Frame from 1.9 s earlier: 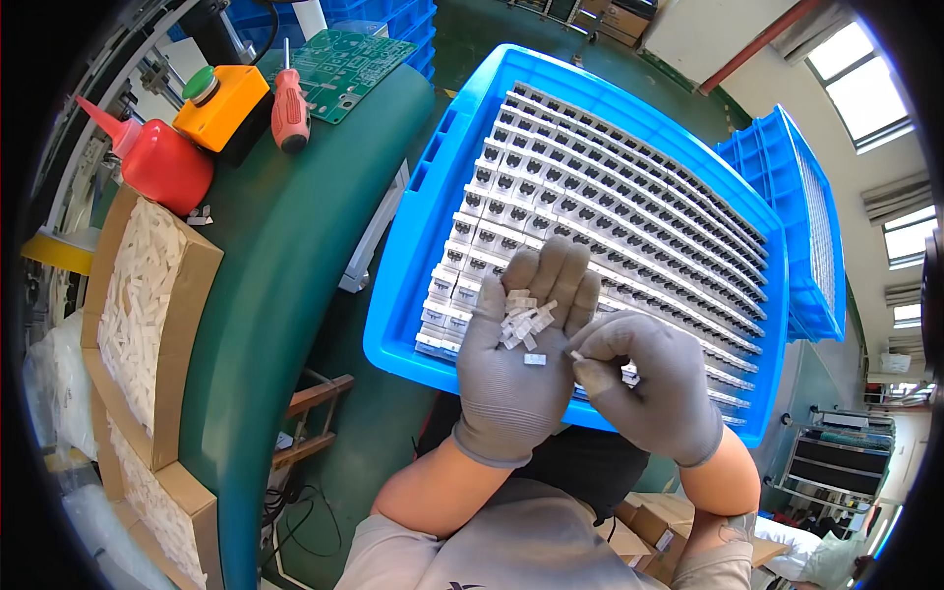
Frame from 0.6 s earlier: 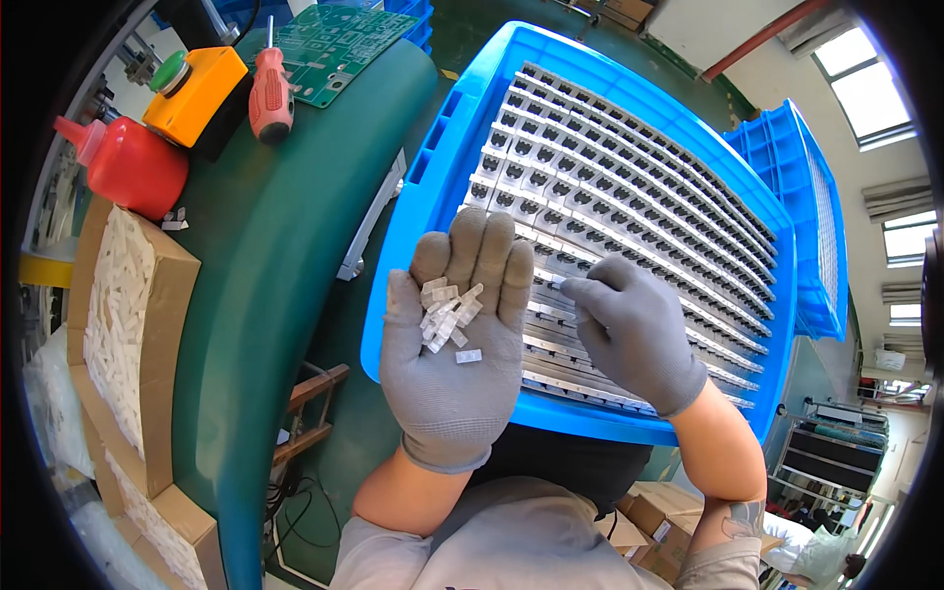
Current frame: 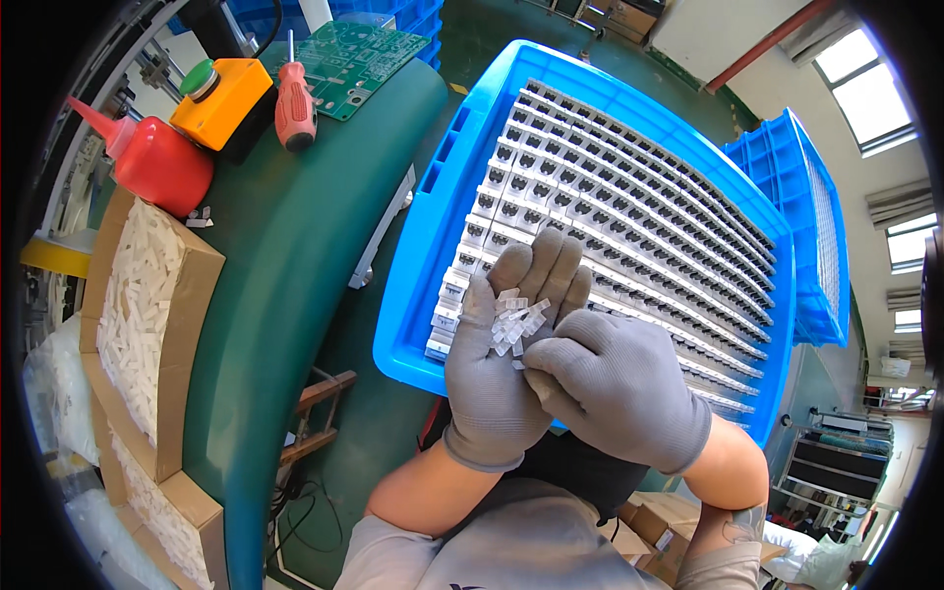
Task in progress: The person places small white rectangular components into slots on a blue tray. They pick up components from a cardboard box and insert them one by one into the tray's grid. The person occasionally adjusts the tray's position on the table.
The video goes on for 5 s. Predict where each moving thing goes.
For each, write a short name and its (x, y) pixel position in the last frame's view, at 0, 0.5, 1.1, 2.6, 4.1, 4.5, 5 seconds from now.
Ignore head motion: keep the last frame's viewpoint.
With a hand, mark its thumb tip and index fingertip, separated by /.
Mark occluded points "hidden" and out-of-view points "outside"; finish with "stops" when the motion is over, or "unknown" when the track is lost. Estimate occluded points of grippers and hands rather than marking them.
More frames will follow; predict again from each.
handful of small white components: (516, 322) (433, 300) (428, 304) (468, 323) (393, 319) (411, 319) (461, 332)
small white rectangular component: (519, 364) (532, 321) (543, 282) hidden hidden hidden hidden
left hand: (458, 281)/(520, 248) (381, 262)/(417, 261) (373, 269)/(414, 265) (405, 285)/(460, 246) (341, 291)/(367, 271) (353, 284)/(399, 242) (405, 295)/(458, 248)
right hand: (540, 385)/(544, 365) (577, 289)/(584, 287) (561, 287)/(564, 277) (568, 335)/(569, 323) (551, 291)/(533, 274) (536, 305)/(523, 274) (509, 350)/(513, 336)

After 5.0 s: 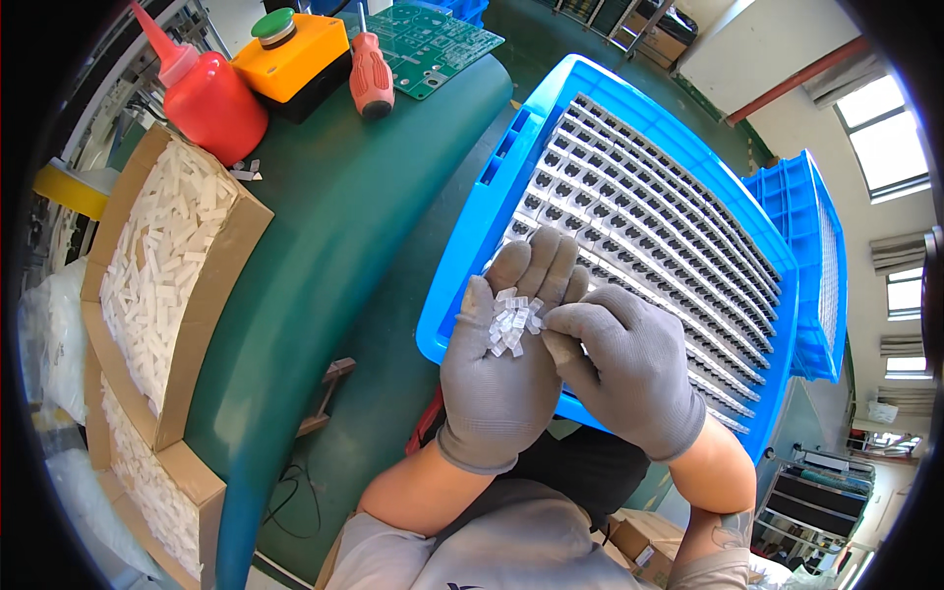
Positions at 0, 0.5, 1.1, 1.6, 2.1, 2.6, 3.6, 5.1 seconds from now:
handful of small white components: (513, 322) (522, 324) (425, 353) (421, 358) (422, 357) (451, 349) (401, 366) (530, 385)
small white rectangular component: (537, 322) (562, 332) (547, 263) (540, 264) hidden hidden hidden hidden
left hand: (460, 280)/(521, 240) (473, 281)/(532, 247) (370, 312)/(415, 308) (367, 319)/(420, 317) (371, 320)/(425, 298) (395, 310)/(466, 271) (358, 335)/(399, 301) (493, 344)/(562, 309)
right hand: (551, 345)/(559, 331) (573, 344)/(584, 333) (556, 267)/(564, 262) (549, 275)/(561, 268) (566, 284)/(551, 263) (542, 347)/(529, 321) (539, 255)/(546, 252) (560, 409)/(565, 394)

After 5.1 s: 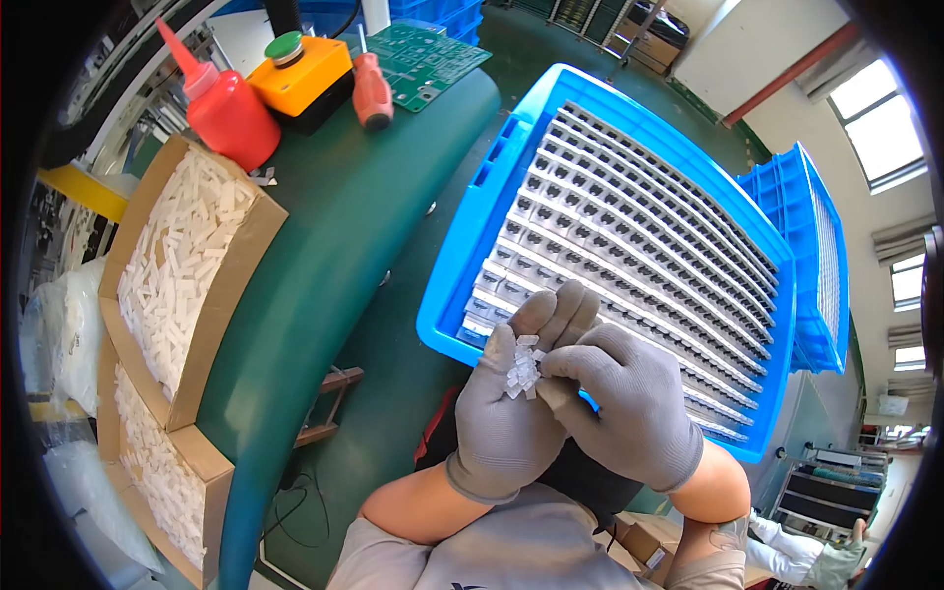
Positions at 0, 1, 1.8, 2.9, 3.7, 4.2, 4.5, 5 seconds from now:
handful of small white components: (524, 366) (675, 376) (708, 384) (710, 383) (717, 387) (712, 386) (707, 384) (687, 372)
left hand: (489, 329)/(551, 294) (666, 340)/(703, 331) (698, 347)/(731, 352) (703, 348)/(733, 353) (707, 353)/(735, 361) (700, 349)/(733, 355) (701, 349)/(729, 353) (683, 334)/(711, 345)
right hand: (555, 390)/(558, 374) (709, 462)/(726, 455) (765, 375)/(766, 376) (765, 388)/(764, 379) (761, 395)/(762, 382) (758, 397)/(761, 379) (754, 392)/(758, 374) (710, 417)/(716, 399)

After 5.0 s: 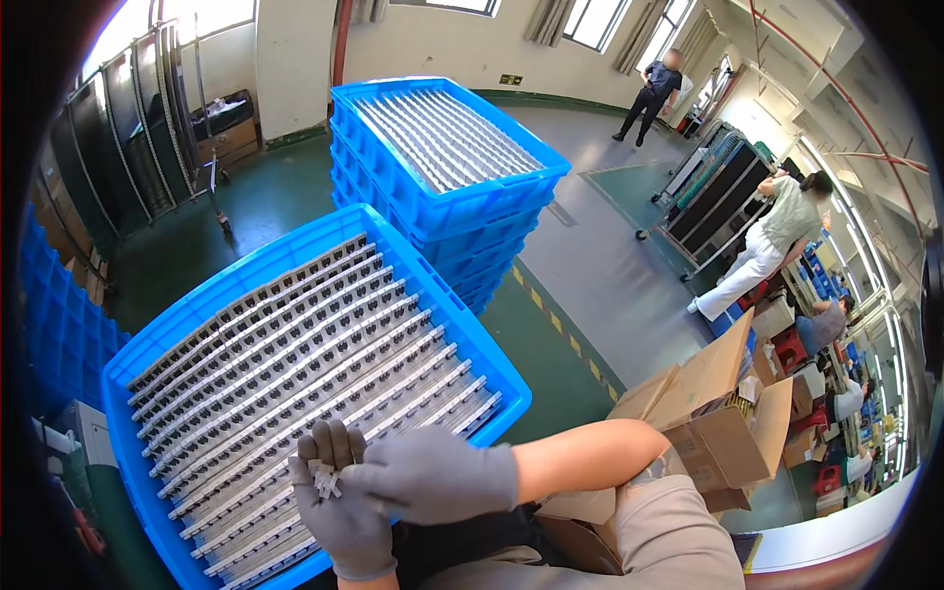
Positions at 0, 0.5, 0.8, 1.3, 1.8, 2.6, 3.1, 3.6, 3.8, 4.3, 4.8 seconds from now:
handful of small white components: (325, 479) (344, 473) (347, 468) (347, 470) (344, 470) (334, 482) (333, 480) (335, 479) (335, 473) stops
small white rectangular component: hidden hidden hidden hidden hidden hidden hidden hidden hidden (349, 467) (402, 346)
left hand: (290, 461)/(309, 444) (317, 456)/(329, 428) (313, 455)/(330, 424) (312, 455)/(331, 427) (307, 451)/(326, 426) (293, 455)/(317, 443) (292, 456)/(316, 444) (294, 456)/(319, 441) (299, 458)/(322, 433) (303, 455)/(325, 417) (300, 457)/(322, 430)
right hand: (377, 489)/(363, 473) (368, 482)/(365, 466) (368, 475)/(364, 462) (372, 472)/(366, 459) (365, 509)/(351, 499) (443, 333)/(444, 332) (449, 333)/(443, 333) (455, 331)/(442, 327) (429, 345)/(413, 335) (364, 474)/(348, 459) (411, 348)/(410, 342)

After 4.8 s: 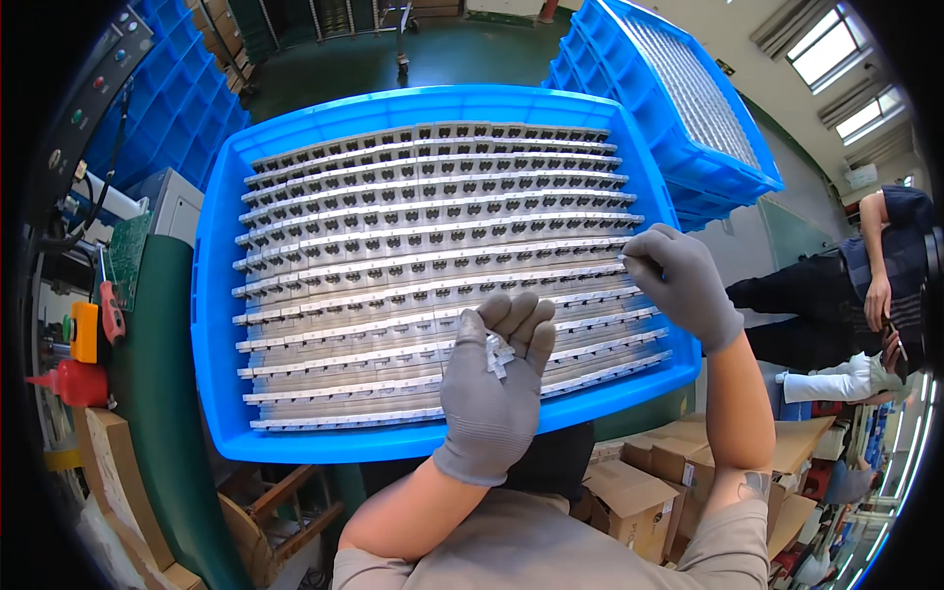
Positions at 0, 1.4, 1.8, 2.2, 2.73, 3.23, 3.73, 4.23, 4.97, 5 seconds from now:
small white rectangular component: hidden hidden hidden hidden (560, 347) (631, 264) hidden hidden hidden hidden
right hand: (630, 265)/(632, 259) (630, 281)/(621, 267) (523, 362)/(524, 349) (525, 361)/(531, 348) (569, 351)/(565, 347) (641, 265)/(635, 254) (615, 277)/(614, 270) (611, 274)/(616, 272) (615, 274)/(614, 269) (617, 270)/(616, 264)

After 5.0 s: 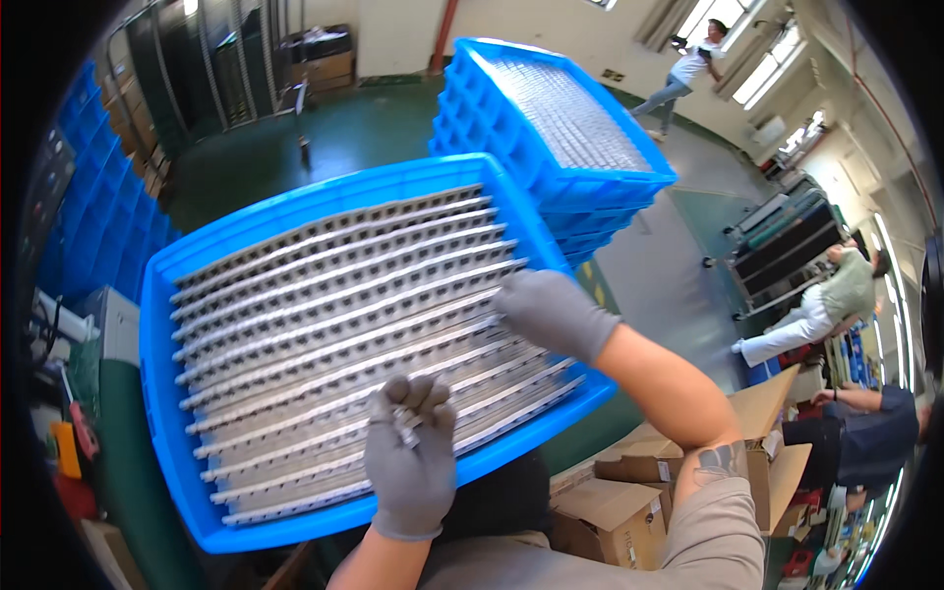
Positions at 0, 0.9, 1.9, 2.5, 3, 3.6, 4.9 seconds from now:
handful of small white components: (406, 425) (410, 426) (411, 396) hidden hidden hidden (405, 388)
left hand: (365, 400)/(398, 384) (373, 393)/(407, 380) (385, 345)/(428, 383) (397, 349)/(439, 374) (386, 349)/(422, 368) (374, 342)/(410, 360) (377, 342)/(424, 364)
right hand: (513, 316)/(510, 310) (537, 338)/(512, 324) (429, 391)/(412, 368) (430, 381)/(424, 365) (481, 305)/(479, 304) (502, 329)/(500, 323) (482, 335)/(484, 324)

